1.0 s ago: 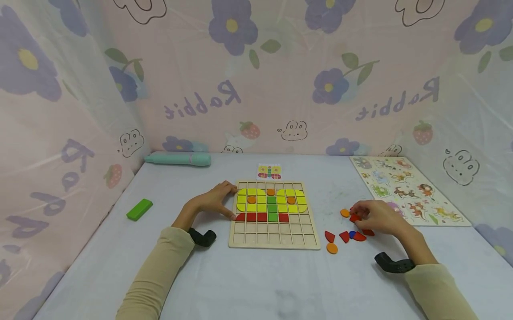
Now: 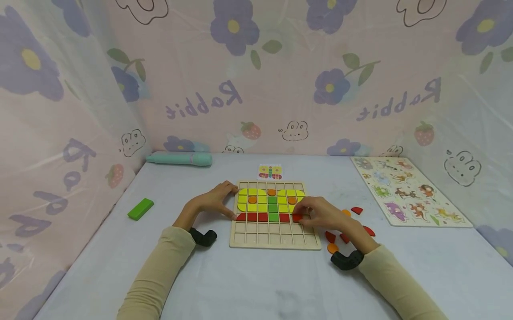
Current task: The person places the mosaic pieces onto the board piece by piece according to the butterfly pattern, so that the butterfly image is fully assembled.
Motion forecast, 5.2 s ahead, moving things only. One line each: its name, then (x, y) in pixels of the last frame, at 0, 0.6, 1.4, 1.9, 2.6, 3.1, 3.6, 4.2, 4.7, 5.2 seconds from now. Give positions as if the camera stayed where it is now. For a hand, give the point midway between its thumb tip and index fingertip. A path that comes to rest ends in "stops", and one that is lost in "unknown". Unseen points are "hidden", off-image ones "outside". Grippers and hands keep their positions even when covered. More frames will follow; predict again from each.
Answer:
red quarter-circle tile: (358, 211) (358, 211) (356, 210) (349, 205) (307, 216) stops
right hand: (299, 220) (306, 215) (360, 213) (350, 209) (308, 220) (308, 221) (337, 211) (370, 234) stops

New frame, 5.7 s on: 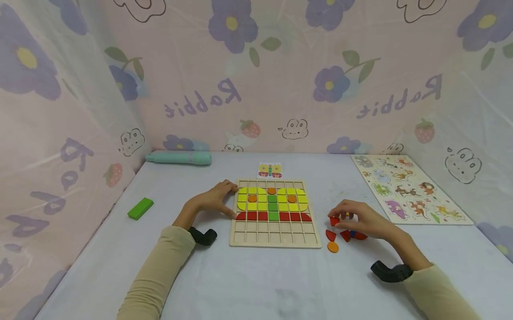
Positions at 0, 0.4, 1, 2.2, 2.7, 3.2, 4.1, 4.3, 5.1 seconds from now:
red quarter-circle tile: (334, 220) (308, 226) stops
orange round tile: (347, 211) (347, 211) (347, 211) (314, 218) (297, 226) stops
red quarter-circle tile: (345, 235) (345, 235) (345, 235) (345, 235) hidden hidden (343, 233) (342, 231) (315, 217)
right hand: (336, 223) (310, 229) (312, 227) (316, 220) (299, 230) (308, 225) (343, 235) (342, 234) (319, 222)

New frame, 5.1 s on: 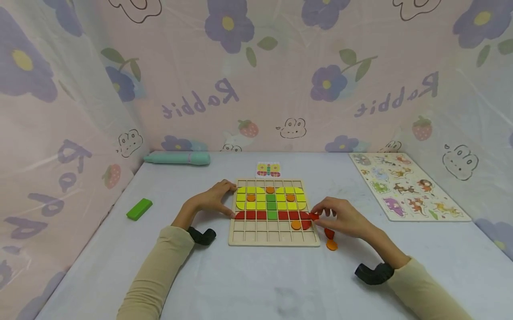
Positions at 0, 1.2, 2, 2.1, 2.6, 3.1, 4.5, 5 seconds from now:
red quarter-circle tile: (313, 216) (285, 224) stops
blue semicircle tile: hidden hidden (351, 232) (351, 232) (352, 230) (341, 225) (272, 222) (271, 222)
right hand: (317, 221) (294, 224) (322, 218) (333, 219) (353, 233) (343, 227) (273, 225) (276, 224)

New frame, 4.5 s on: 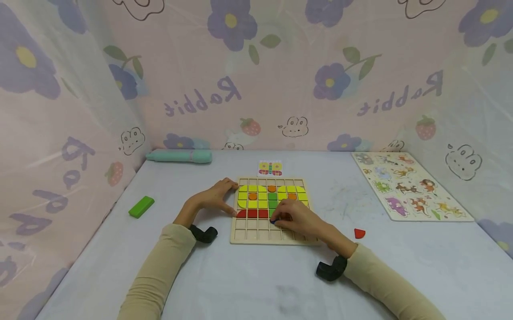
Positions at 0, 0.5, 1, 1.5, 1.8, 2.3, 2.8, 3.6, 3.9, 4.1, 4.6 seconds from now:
red quarter-circle tile: (360, 234) (360, 234) (360, 234) (359, 233) (359, 232) (336, 223) (277, 224) (263, 223) stops
right hand: (275, 224) (278, 223) (328, 219) (362, 232) (361, 235) (337, 227) (277, 226) (263, 226) (264, 226) (264, 226) (297, 215)

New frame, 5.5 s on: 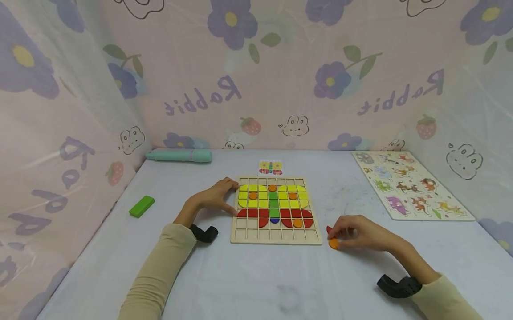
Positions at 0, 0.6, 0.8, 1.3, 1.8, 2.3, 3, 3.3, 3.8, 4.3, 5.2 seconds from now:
orange round tile: (334, 243) (315, 231) (287, 226) (253, 224) (252, 222) (252, 222) (252, 222) (252, 222) (252, 222) (252, 222) hidden
red quarter-circle tile: (329, 229) (329, 229) (329, 229) (329, 229) (329, 229) (329, 229) (332, 229) (323, 225) (258, 224) (241, 222) hidden
right hand: (336, 245) (315, 234) (288, 228) (253, 227) (254, 227) (298, 218) (332, 234) (321, 229) (257, 229) (240, 226) unknown

